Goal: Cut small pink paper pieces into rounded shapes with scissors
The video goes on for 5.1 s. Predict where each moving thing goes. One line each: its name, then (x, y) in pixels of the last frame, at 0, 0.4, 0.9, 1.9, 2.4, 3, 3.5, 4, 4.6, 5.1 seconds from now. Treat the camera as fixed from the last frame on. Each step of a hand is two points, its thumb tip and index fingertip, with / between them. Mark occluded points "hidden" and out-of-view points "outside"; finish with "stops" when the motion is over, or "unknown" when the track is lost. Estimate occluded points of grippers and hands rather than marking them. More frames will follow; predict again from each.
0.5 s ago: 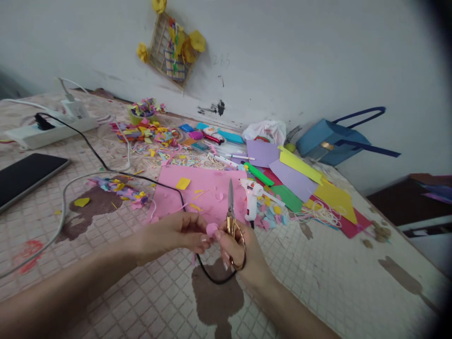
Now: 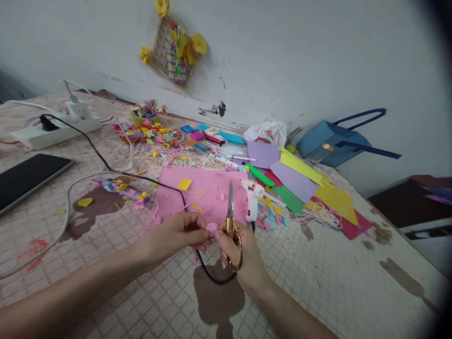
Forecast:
gold-handled scissors: (231, 227) (233, 222) (225, 226) (229, 238) (229, 242) (228, 243) (228, 243) (227, 246) (228, 248) (227, 251)
small round pink paper piece: (211, 228) (217, 226) (214, 238) (204, 212) (201, 212) (200, 212) (199, 213) (197, 216) (195, 220) (194, 224)
left hand: (217, 233)/(209, 237) (214, 228)/(218, 225) (218, 238)/(214, 241) (206, 211)/(201, 218) (206, 211)/(198, 218) (204, 213)/(198, 217) (203, 213)/(197, 217) (203, 216)/(195, 220) (201, 224)/(194, 223) (199, 228)/(193, 229)
right hand: (212, 229)/(219, 239) (220, 227)/(228, 239) (216, 236)/(221, 248) (225, 241)/(226, 260) (221, 247)/(230, 265) (220, 248)/(235, 265) (221, 250)/(236, 266) (221, 253)/(230, 269) (221, 257)/(230, 271) (227, 260)/(231, 277)

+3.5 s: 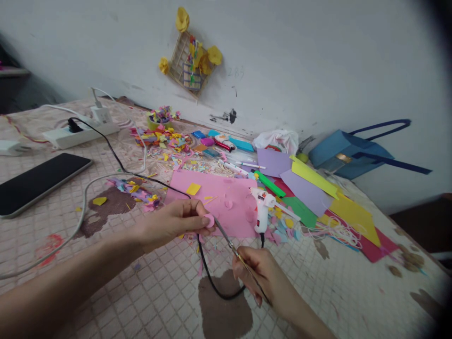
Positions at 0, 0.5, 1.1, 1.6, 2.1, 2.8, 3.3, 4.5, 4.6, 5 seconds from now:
gold-handled scissors: (237, 254) (236, 257) (237, 260) (236, 263) (235, 265) (235, 264) (235, 264) (240, 266) (245, 256) (238, 241)
small round pink paper piece: (209, 220) (207, 224) (205, 228) (203, 232) (200, 234) (203, 230) (203, 232) (200, 231) (200, 230) (207, 239)
left hand: (213, 220)/(206, 225) (213, 224)/(205, 227) (211, 232)/(204, 231) (208, 236)/(202, 236) (206, 238)/(198, 238) (208, 235)/(201, 234) (209, 236)/(201, 234) (205, 236)/(198, 234) (205, 235)/(196, 233) (213, 243)/(203, 245)
right hand: (229, 261)/(245, 281) (230, 266)/(239, 284) (229, 269)/(238, 286) (236, 273)/(239, 292) (238, 276)/(237, 295) (237, 277)/(237, 292) (235, 277)/(238, 294) (233, 280)/(243, 294) (236, 267)/(245, 281) (221, 253)/(223, 251)

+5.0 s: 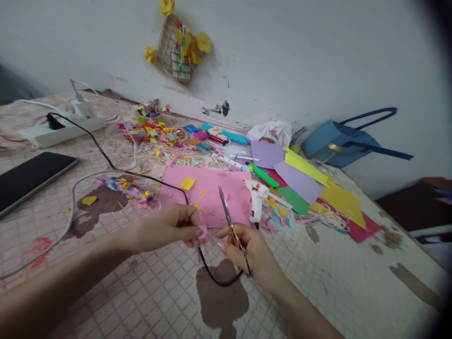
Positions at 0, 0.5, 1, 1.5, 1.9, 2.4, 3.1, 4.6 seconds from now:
small round pink paper piece: (202, 232) (207, 242) (211, 231) (213, 229) (211, 229) (212, 229) (212, 234) (213, 233)
left hand: (208, 235)/(198, 238) (211, 244)/(204, 245) (216, 234)/(210, 243) (217, 232)/(213, 239) (216, 233)/(207, 241) (216, 233)/(208, 238) (213, 233)/(209, 231) (216, 235)/(209, 241)
right hand: (216, 244)/(218, 242) (210, 240)/(214, 246) (215, 235)/(217, 240) stops

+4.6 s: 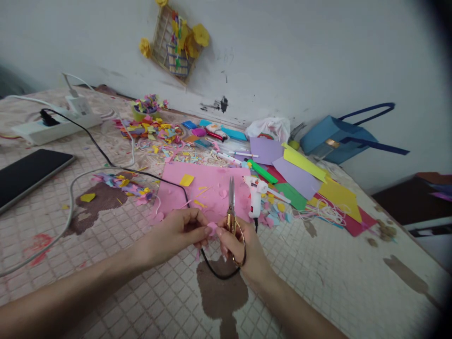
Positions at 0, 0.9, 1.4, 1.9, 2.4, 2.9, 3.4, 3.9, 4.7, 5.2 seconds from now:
gold-handled scissors: (232, 221) (226, 240) (228, 241) (229, 241) (229, 242) stops
small round pink paper piece: (213, 228) (198, 201) (201, 207) (201, 209) (201, 209) (198, 211) (197, 214) stops
left hand: (216, 230)/(209, 235) (201, 198)/(195, 204) (204, 206)/(199, 212) (205, 209)/(199, 213) (205, 209)/(199, 215) (204, 212)/(196, 216) stops
right hand: (216, 227)/(218, 235) (216, 245)/(227, 263) (218, 245)/(230, 263) (220, 244)/(235, 263) (220, 244)/(235, 262) (219, 251)/(239, 262) (225, 250)/(241, 260) (225, 253)/(227, 267) (225, 253)/(242, 262) (225, 256)/(241, 263)

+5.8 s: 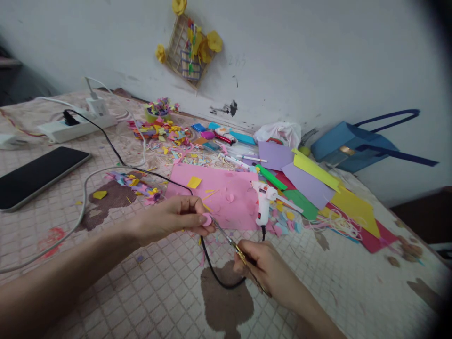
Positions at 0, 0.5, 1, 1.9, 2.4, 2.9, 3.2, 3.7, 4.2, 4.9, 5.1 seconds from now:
gold-handled scissors: (238, 250) (237, 252) (244, 242) (233, 245) (224, 245) (221, 244) (222, 243) (228, 245) (233, 246) (233, 250) (234, 251)
small round pink paper piece: (207, 219) (207, 218) (209, 221) (209, 209) (206, 207) (204, 207) (204, 207) (207, 207) (209, 208) (207, 210) (207, 212)
left hand: (211, 220)/(204, 222) (212, 218)/(205, 220) (217, 222)/(207, 225) (211, 208)/(208, 215) (208, 206)/(207, 215) (207, 206)/(206, 216) (207, 207)/(206, 216) (208, 207)/(207, 214) (211, 207)/(207, 215) (212, 212)/(208, 218) (212, 214)/(207, 220)
right hand: (228, 260)/(251, 270) (237, 261)/(233, 277) (237, 246)/(235, 258) (224, 248)/(233, 268) (216, 248)/(222, 270) (214, 248)/(219, 269) (212, 247)/(221, 268) (220, 249)/(230, 269) (222, 251)/(237, 272) (224, 258)/(239, 278) (224, 260)/(239, 280)

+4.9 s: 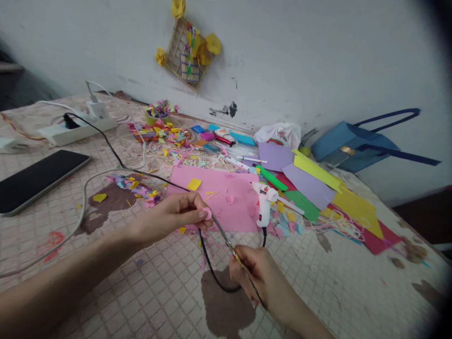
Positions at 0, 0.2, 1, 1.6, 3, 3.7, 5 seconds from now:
gold-handled scissors: (234, 252) (234, 254) (235, 252) (246, 238) (232, 244) (230, 245) (219, 246)
small round pink paper piece: (207, 213) (207, 215) (206, 216) (214, 221) (217, 256) (207, 206) (204, 207)
left hand: (212, 214)/(208, 221) (212, 216)/(207, 223) (212, 217)/(204, 224) (214, 221)/(212, 227) (219, 253)/(216, 257) (208, 205)/(206, 214) (207, 206)/(204, 213)
right hand: (225, 261)/(241, 282) (225, 263)/(240, 284) (227, 259)/(244, 280) (235, 242)/(230, 256) (223, 261)/(227, 263) (224, 249)/(229, 269) (211, 249)/(214, 271)

